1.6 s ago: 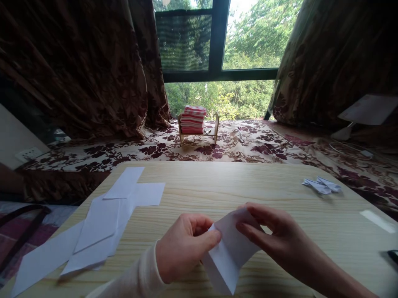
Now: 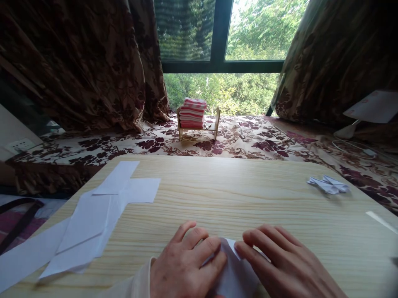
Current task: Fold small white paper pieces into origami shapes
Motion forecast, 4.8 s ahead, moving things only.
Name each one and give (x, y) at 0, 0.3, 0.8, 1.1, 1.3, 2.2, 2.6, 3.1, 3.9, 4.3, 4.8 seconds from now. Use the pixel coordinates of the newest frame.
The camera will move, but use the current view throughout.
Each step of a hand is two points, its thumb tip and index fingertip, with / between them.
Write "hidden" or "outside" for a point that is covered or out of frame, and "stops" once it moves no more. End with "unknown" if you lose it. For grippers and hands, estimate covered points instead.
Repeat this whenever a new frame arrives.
creased white origami paper: (234, 269) (233, 272) (233, 274) (234, 275) (233, 277) (227, 275) (227, 277) (227, 278) (229, 280) (228, 279) (231, 284)
left hand: outside/(228, 258) (233, 296)/(229, 259) (232, 297)/(228, 259) (232, 294)/(231, 259) (232, 295)/(230, 260) (230, 290)/(228, 261) (227, 294)/(226, 262) (228, 292)/(227, 262) (226, 294)/(226, 262) (226, 291)/(227, 262) (233, 294)/(232, 258)
right hand: (249, 261)/(239, 256) (247, 269)/(236, 259) (250, 276)/(240, 264) (252, 268)/(234, 257) (255, 271)/(235, 265) (257, 275)/(236, 272) (259, 276)/(239, 279) unknown

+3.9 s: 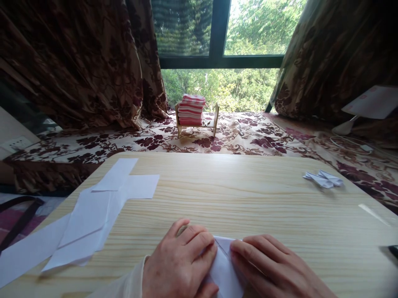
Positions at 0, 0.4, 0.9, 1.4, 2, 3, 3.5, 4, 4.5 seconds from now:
creased white origami paper: (225, 268) (224, 268) (227, 272) (231, 278) (243, 290) (244, 290) (240, 244) (241, 273) (240, 251)
left hand: (222, 281)/(223, 252) (222, 279)/(223, 252) (228, 281)/(228, 249) (229, 281)/(230, 250) outside/(231, 270) outside/(232, 271) unknown
right hand: (248, 278)/(236, 272) (249, 277)/(238, 273) (251, 273)/(234, 267) (257, 266)/(234, 245) (251, 271)/(233, 250) (248, 263)/(237, 254) (258, 236)/(240, 230) (249, 237)/(248, 242) (239, 219)/(238, 226)

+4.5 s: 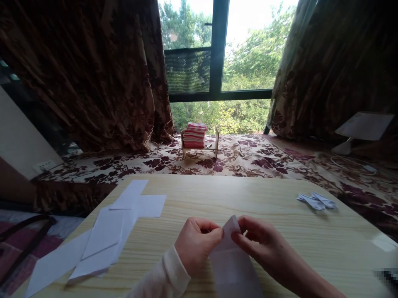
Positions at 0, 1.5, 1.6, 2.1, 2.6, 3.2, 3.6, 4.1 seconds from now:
creased white origami paper: (232, 260) (232, 262) (232, 262) (237, 260) (235, 250) (236, 246) (240, 254) (240, 255)
left hand: (224, 231)/(226, 244) (227, 237)/(230, 239) (226, 240)/(230, 237) (229, 240)/(235, 240) (222, 225)/(222, 230) (221, 231)/(219, 240) (222, 241)/(223, 250) (224, 241)/(223, 244)
right hand: (231, 232)/(231, 240) (232, 236)/(221, 235) (234, 235)/(225, 232) (229, 229)/(230, 245) (230, 221)/(233, 240) (233, 220)/(231, 234) (233, 225)/(231, 236) (234, 224)/(236, 237)

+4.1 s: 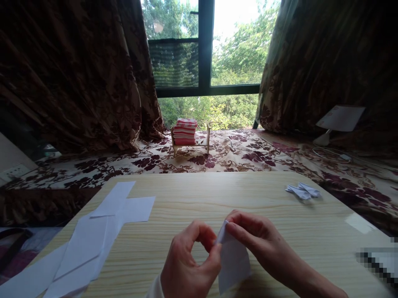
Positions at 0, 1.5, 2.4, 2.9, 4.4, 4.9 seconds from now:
creased white origami paper: (233, 258) (229, 272) (229, 203) (223, 199) (221, 272) (219, 266)
left hand: (215, 244)/(215, 247) (218, 234)/(215, 256) (218, 223)/(218, 239) (219, 222)/(220, 239) (217, 251)/(214, 274) (218, 246)/(221, 270)
right hand: (225, 225)/(227, 238) (219, 237)/(228, 257) (257, 190)/(249, 193) (225, 217)/(226, 231) (236, 254)/(219, 249) (233, 258)/(217, 252)

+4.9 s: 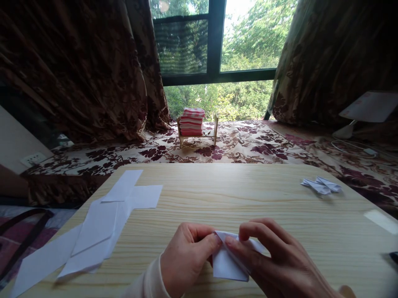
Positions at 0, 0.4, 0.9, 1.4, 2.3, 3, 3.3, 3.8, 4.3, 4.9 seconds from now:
creased white origami paper: (231, 257) (233, 258) (232, 259) (236, 252) (234, 244) (239, 251) (240, 252) (240, 249) (239, 251) (236, 249)
left hand: (229, 237)/(232, 261) (228, 239)/(239, 251) (225, 224)/(233, 253) (225, 225)/(217, 254) (220, 223)/(216, 248) (229, 229)/(232, 254) (231, 230)/(230, 256) (236, 241)/(236, 259) (233, 237)/(235, 258) (231, 232)/(234, 257)
right hand: (246, 250)/(229, 243) (247, 248)/(227, 240) (243, 249)/(226, 243) (251, 236)/(237, 223) (260, 218)/(248, 215) (239, 233)/(244, 245) (240, 230)/(247, 245) (241, 228)/(247, 242) (238, 232)/(247, 250) (240, 227)/(245, 245)

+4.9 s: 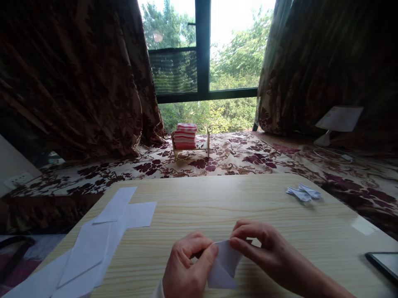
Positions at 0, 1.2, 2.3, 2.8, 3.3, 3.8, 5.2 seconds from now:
creased white origami paper: (225, 262) (221, 240) (218, 249) (219, 248) (223, 247) (225, 256) (221, 240)
left hand: (220, 245)/(224, 270) (213, 230)/(210, 249) (215, 226)/(215, 240) (218, 227)/(221, 240) (219, 233)/(222, 243) (217, 235)/(223, 246) (220, 232)/(226, 228)
right hand: (227, 240)/(234, 257) (220, 227)/(219, 237) (225, 240)/(211, 238) (225, 238)/(210, 236) (225, 245)/(216, 231) (226, 232)/(219, 233) (228, 230)/(216, 227)

